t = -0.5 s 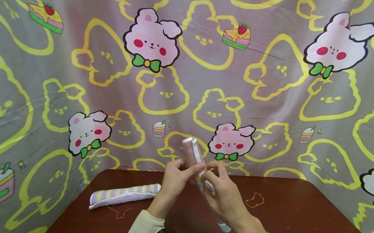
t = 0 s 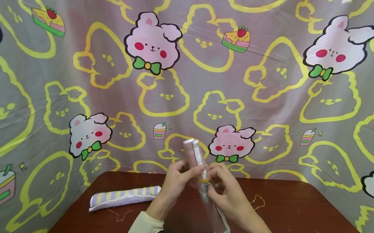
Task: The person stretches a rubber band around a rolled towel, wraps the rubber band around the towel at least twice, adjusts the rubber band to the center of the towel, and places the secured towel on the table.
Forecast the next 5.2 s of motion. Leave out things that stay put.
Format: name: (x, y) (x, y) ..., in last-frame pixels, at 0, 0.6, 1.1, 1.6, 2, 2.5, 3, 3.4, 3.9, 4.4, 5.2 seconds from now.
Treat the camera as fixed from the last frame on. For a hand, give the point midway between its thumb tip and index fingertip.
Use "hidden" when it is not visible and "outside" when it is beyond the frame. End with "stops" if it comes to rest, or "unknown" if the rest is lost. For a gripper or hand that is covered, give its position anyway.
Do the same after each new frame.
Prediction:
pink floral rolled towel: (205, 190) (203, 187) (204, 188) (204, 188) (207, 188) (205, 188) (213, 185) (204, 187) (204, 186) (206, 185) (209, 183)
yellow rubber band: (204, 181) (199, 182) (205, 178) (201, 183) (207, 177) (206, 180) (211, 176) (204, 181) (202, 181) (201, 178) (204, 177)
right hand: (207, 186) (197, 190) (206, 187) (200, 188) (205, 183) (202, 189) (208, 183) (202, 188) (206, 186) (205, 173) (205, 175)

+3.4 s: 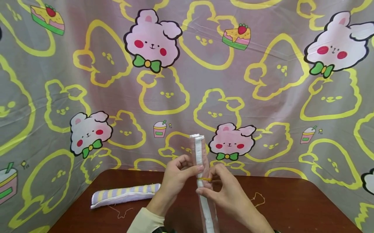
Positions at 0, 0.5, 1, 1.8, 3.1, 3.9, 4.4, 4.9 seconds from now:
pink floral rolled towel: (204, 184) (206, 183) (207, 179) (210, 174) (225, 157) (246, 174) (248, 178) (250, 176)
purple and yellow striped rolled towel: (126, 195) (126, 195) (126, 195) (126, 195) (126, 195) (129, 193) (137, 194) (142, 195)
left hand: (199, 167) (199, 164) (198, 163) (198, 162) (162, 177) (143, 195) (150, 195) (157, 197)
right hand: (202, 186) (206, 184) (205, 171) (206, 173) (225, 165) (238, 178) (240, 182) (251, 187)

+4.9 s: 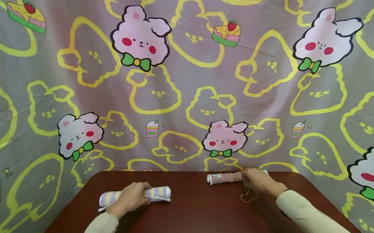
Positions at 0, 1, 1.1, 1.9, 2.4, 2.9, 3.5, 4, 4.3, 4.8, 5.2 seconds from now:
purple and yellow striped rolled towel: (135, 196) (139, 197) (140, 198) (176, 186) (187, 199) (180, 203) (170, 190) (177, 195) (179, 193) (177, 194) (175, 194)
yellow rubber band: (249, 195) (243, 200) (242, 199) (205, 185) (206, 181) (205, 181) (204, 181) (187, 168) (190, 165) (191, 168) (192, 171)
left hand: (151, 197) (155, 196) (157, 198) (186, 185) (202, 190) (197, 194) (187, 184) (186, 170) (190, 169) stops
right hand: (244, 183) (248, 205) (249, 204) (210, 175) (208, 175) (206, 175) (205, 178) (195, 183) (201, 176) (203, 175) (200, 183)

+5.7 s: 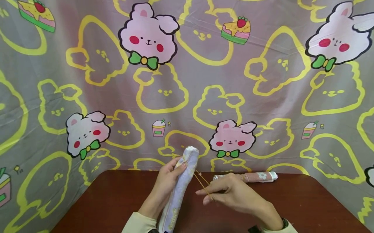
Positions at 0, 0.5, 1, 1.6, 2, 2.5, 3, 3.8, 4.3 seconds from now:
purple and yellow striped rolled towel: (178, 192) (177, 193) (179, 187) (184, 188) (187, 193) (188, 196) (189, 197) (184, 197) (188, 191)
yellow rubber band: (200, 179) (204, 181) (207, 170) (206, 167) (210, 171) (206, 174) (210, 175) (210, 187) (198, 168)
left hand: (187, 162) (188, 164) (185, 156) (192, 160) (201, 168) (205, 175) (206, 182) (208, 192) (197, 167)
right hand: (202, 199) (200, 185) (208, 162) (208, 166) (207, 165) (207, 168) (205, 172) (206, 179) (209, 175)

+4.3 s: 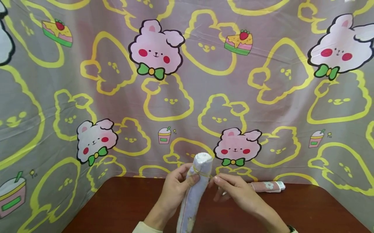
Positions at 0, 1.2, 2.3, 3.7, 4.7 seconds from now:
purple and yellow striped rolled towel: (192, 197) (196, 203) (186, 196) (188, 192) (187, 191)
yellow rubber band: (203, 174) (209, 182) (205, 178) (224, 179) (216, 187)
left hand: (202, 173) (206, 174) (191, 163) (212, 182) (210, 188)
right hand: (213, 181) (219, 192) (209, 183) (213, 175) (213, 183)

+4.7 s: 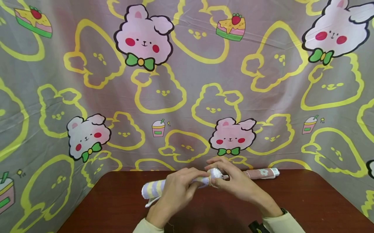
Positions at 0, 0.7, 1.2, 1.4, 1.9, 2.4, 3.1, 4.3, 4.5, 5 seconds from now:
purple and yellow striped rolled towel: (182, 184) (190, 192) (191, 192) (198, 192) (203, 192) (193, 194) (204, 196) (198, 192) (197, 193) (192, 190)
yellow rubber band: (211, 179) (198, 162) (193, 160) (199, 163) (198, 165) (193, 167) (201, 170) (194, 169) (194, 170) (187, 174)
left hand: (204, 179) (196, 162) (192, 163) (197, 164) (198, 162) (192, 164) (200, 165) (191, 162) (192, 160) (188, 158)
right hand: (207, 175) (207, 170) (204, 172) (204, 170) (201, 169) (193, 180) (204, 179) (197, 176) (193, 176) (192, 181)

